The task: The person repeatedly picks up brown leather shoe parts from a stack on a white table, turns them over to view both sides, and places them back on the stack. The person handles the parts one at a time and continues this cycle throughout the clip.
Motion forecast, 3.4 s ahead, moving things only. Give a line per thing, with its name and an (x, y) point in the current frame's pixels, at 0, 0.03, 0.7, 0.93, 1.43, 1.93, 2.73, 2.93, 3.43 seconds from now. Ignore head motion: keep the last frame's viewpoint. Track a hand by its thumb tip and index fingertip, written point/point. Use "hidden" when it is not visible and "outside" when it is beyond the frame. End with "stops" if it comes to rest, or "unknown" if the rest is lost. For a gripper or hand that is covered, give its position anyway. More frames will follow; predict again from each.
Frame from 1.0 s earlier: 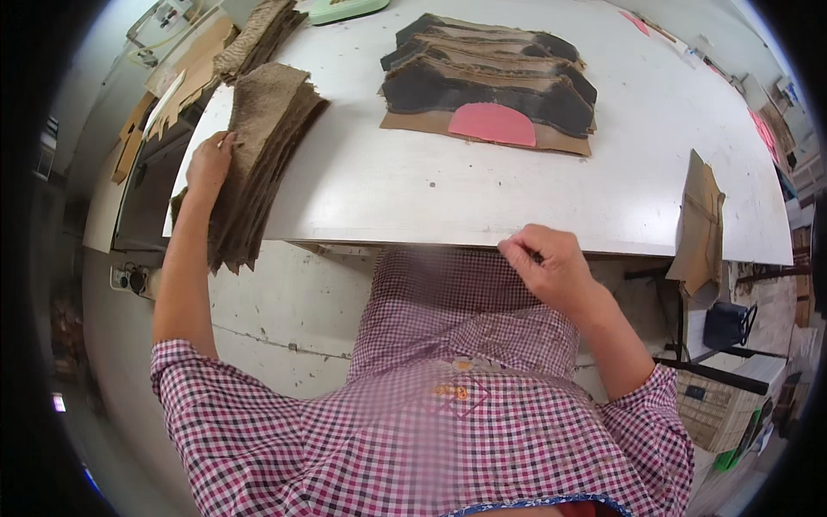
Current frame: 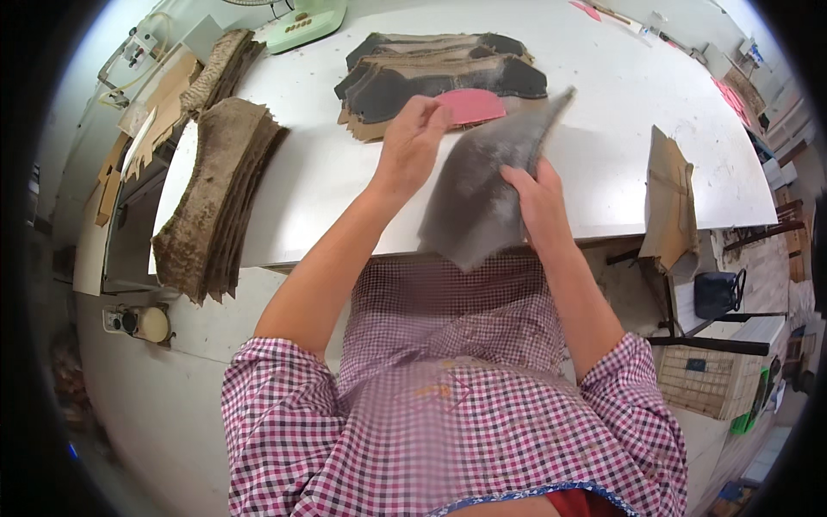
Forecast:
brown fur lining piece with grey backing: (485, 184) (503, 189) (504, 184) (531, 216) (536, 206) (526, 165) (536, 183) (531, 186) (502, 195)
brown and tan leather shoe upper: (452, 98) (452, 98) (444, 174) (439, 229) (481, 237) (488, 227) (487, 234) (488, 244) (473, 258)
left hand: (452, 123)/(451, 122) (445, 123)/(450, 128) (457, 204)/(476, 196) (413, 226)/(442, 215) (434, 266)/(476, 236) (448, 267)/(479, 239) (463, 306)/(494, 270) (441, 290)/(480, 251) (395, 212)/(434, 192)
right hand: (510, 173)/(504, 157) (520, 182)/(511, 162) (495, 237)/(501, 211) (556, 208)/(541, 211) (490, 225)/(481, 220) (537, 245)/(545, 228) (544, 260)/(542, 257) (547, 263)/(548, 264) (535, 266)/(530, 250)

